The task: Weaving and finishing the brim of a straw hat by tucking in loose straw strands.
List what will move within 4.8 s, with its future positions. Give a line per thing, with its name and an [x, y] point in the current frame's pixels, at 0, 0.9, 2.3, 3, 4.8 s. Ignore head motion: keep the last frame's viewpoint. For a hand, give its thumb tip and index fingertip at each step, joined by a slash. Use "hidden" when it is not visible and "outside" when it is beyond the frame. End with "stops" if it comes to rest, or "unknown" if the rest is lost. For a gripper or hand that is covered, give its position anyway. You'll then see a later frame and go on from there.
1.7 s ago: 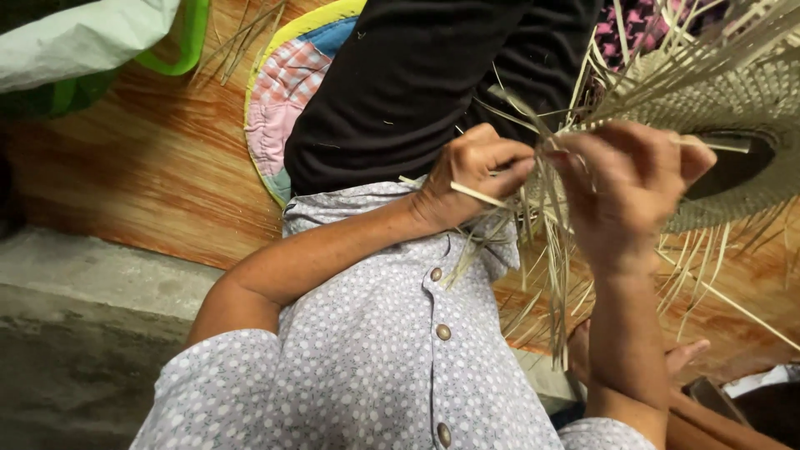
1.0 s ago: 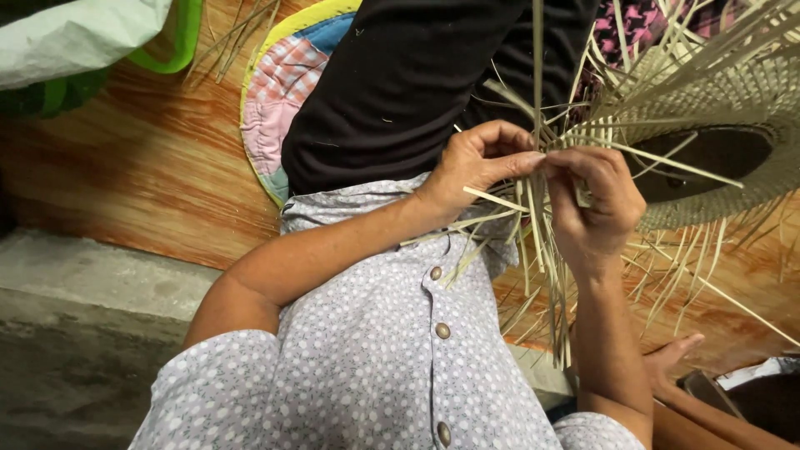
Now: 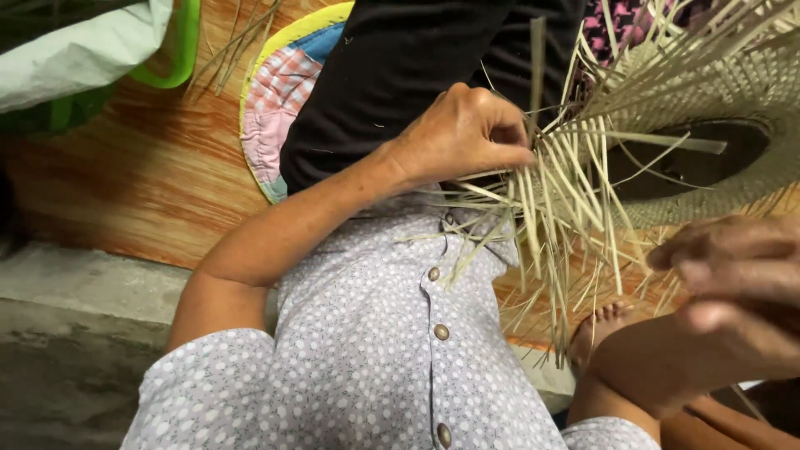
unfinished woven straw hat: [681, 140] [679, 130] [686, 135] [678, 131] [670, 125]
left hand: [527, 159]/[521, 151] [511, 151]/[517, 143] [519, 157]/[508, 162] [517, 147]/[521, 139] [517, 131]/[496, 141]
right hand: [686, 312]/[669, 271] [533, 149]/[546, 143] [530, 119]/[531, 126] [529, 162]/[532, 163] [771, 277]/[749, 262]

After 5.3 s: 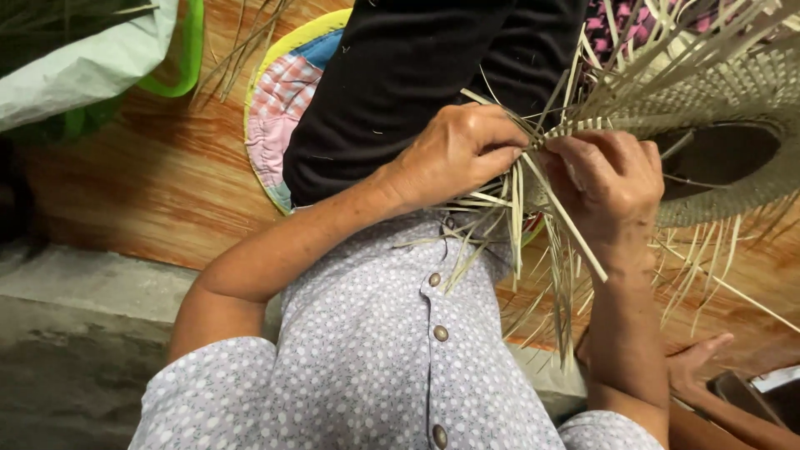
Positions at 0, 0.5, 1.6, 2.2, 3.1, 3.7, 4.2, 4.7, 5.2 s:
unfinished woven straw hat: [690, 143] [685, 134] [679, 134] [675, 133] [667, 118] [678, 137] [681, 140] [689, 137] [699, 129]
left hand: [513, 152]/[525, 144] [511, 152]/[523, 148] [516, 150]/[517, 141] [523, 148]/[523, 140] [531, 134]/[515, 143] [511, 144]/[523, 134] [516, 145]/[527, 142] [526, 141]/[530, 133] [525, 146]/[529, 138]
right hand: [541, 151]/[555, 142] [535, 137]/[534, 130] [529, 121]/[535, 124] [548, 164]/[529, 164] [627, 198]/[661, 166] [538, 140]/[544, 137] [528, 145]/[536, 135] [533, 149]/[537, 146] [562, 141]/[576, 148]

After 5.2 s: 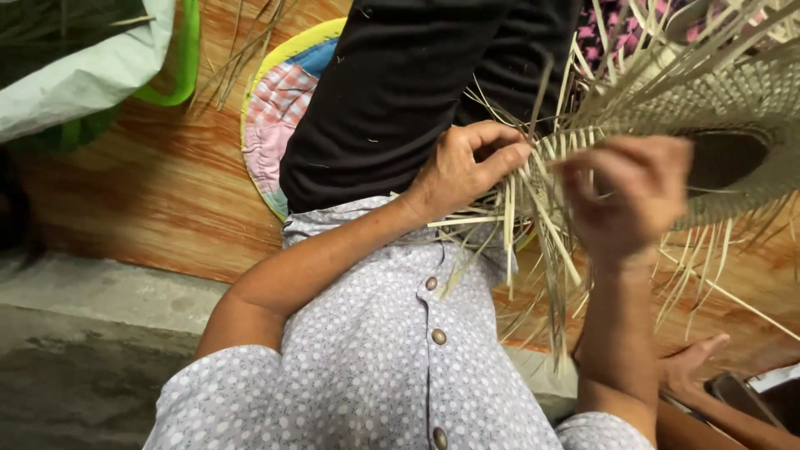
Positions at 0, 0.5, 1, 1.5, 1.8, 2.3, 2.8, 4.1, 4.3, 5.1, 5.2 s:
unfinished woven straw hat: [694, 143] [693, 156] [715, 138] [728, 158] [722, 159] [709, 151] [697, 148] [718, 170] [721, 173] [714, 165] [717, 167]
left hand: [523, 156]/[527, 148] [529, 162]/[526, 149] [567, 168]/[532, 166] [547, 162]/[529, 143] [533, 146]/[536, 143] [513, 151]/[531, 146] [514, 164]/[538, 148] [582, 165]/[569, 149] [581, 163]/[580, 159] [555, 172]/[571, 163] [556, 173]/[573, 162]
right hand: [560, 152]/[574, 159] [540, 154]/[527, 141] [608, 166]/[639, 148] [558, 163]/[575, 157] [549, 159]/[562, 150] [546, 158]/[542, 144] [547, 144]/[540, 150] [557, 220]/[561, 206] [583, 199]/[584, 186] [575, 179]/[583, 167] [574, 176]/[584, 161]

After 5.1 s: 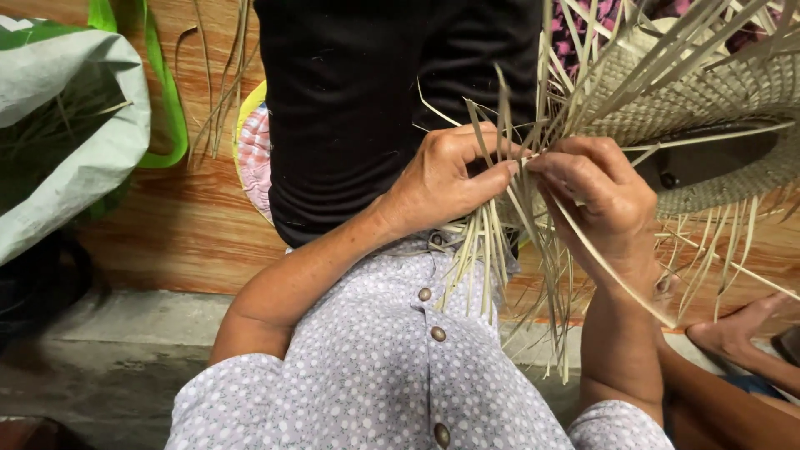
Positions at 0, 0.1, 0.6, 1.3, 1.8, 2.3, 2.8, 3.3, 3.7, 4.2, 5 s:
left hand: [509, 171]/[523, 160] [510, 173]/[525, 159] [519, 147]/[497, 172] [515, 152]/[492, 167] [511, 159]/[506, 169] [560, 173]/[542, 117] [544, 140]/[548, 141] [556, 158]/[544, 137] [546, 160]/[552, 141] [548, 160]/[544, 147] [471, 166]/[469, 163]
right hand: [537, 173]/[537, 161] [532, 170]/[535, 156] [534, 180]/[541, 176] [534, 201]/[523, 163] [529, 256]/[527, 246] [697, 272]/[729, 245] [542, 187]/[540, 169] [566, 164]/[563, 149] [553, 158]/[552, 146] [420, 315]/[398, 307] unknown

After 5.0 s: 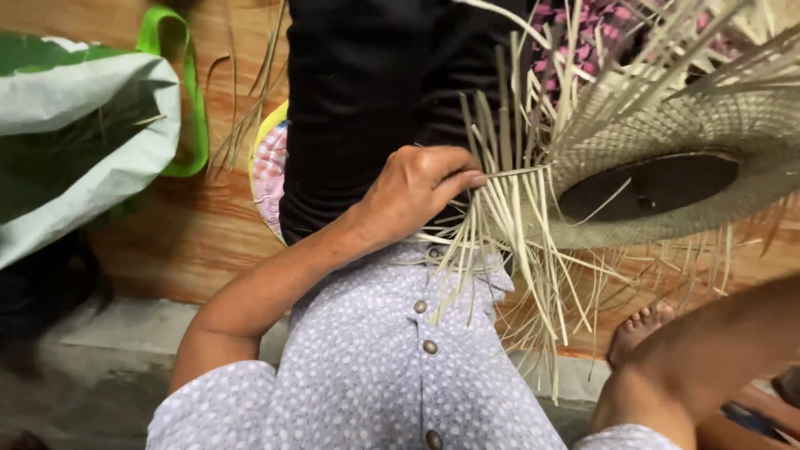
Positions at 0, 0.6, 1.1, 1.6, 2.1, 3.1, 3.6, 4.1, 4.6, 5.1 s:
unfinished woven straw hat: [650, 165] [620, 159] [609, 155] [603, 154] [595, 151] [602, 151] [608, 153] [618, 153] [611, 154] [623, 157]
left hand: [475, 181]/[472, 178] [470, 180]/[459, 183] [465, 176]/[460, 177] [459, 176]/[455, 176] [460, 182]/[451, 184] [454, 175]/[467, 176] [463, 181]/[475, 181] [472, 187]/[471, 185] [474, 179]/[476, 172] [488, 181]/[492, 171]

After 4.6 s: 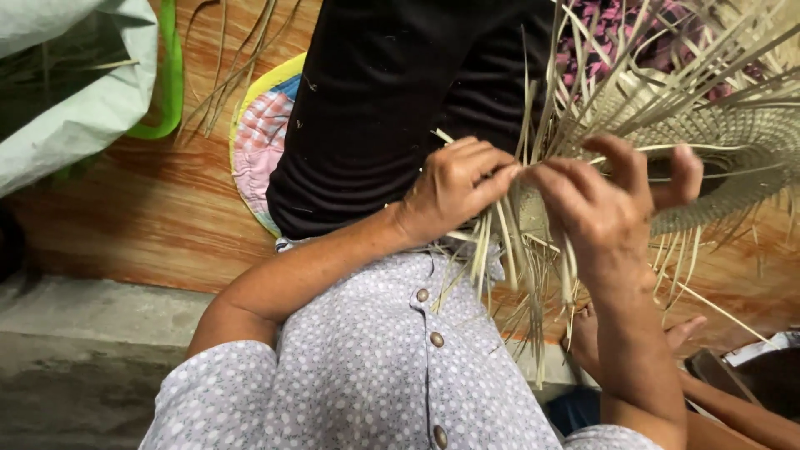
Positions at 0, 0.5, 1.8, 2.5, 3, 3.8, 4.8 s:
unfinished woven straw hat: [662, 165] [676, 169] [666, 163] [675, 166] [669, 167] [680, 166] [661, 165]
left hand: [513, 175]/[515, 168] [528, 179]/[532, 169] [526, 162]/[520, 166] [536, 164]/[532, 167] [522, 159]/[489, 174] [530, 176]/[521, 172] [528, 169]/[518, 170]
right hand: [530, 145]/[522, 154] [544, 159]/[537, 157] [538, 181]/[533, 179] [554, 130]/[574, 130] [708, 221]/[716, 202] [561, 181]/[564, 178] [549, 163]/[548, 163]

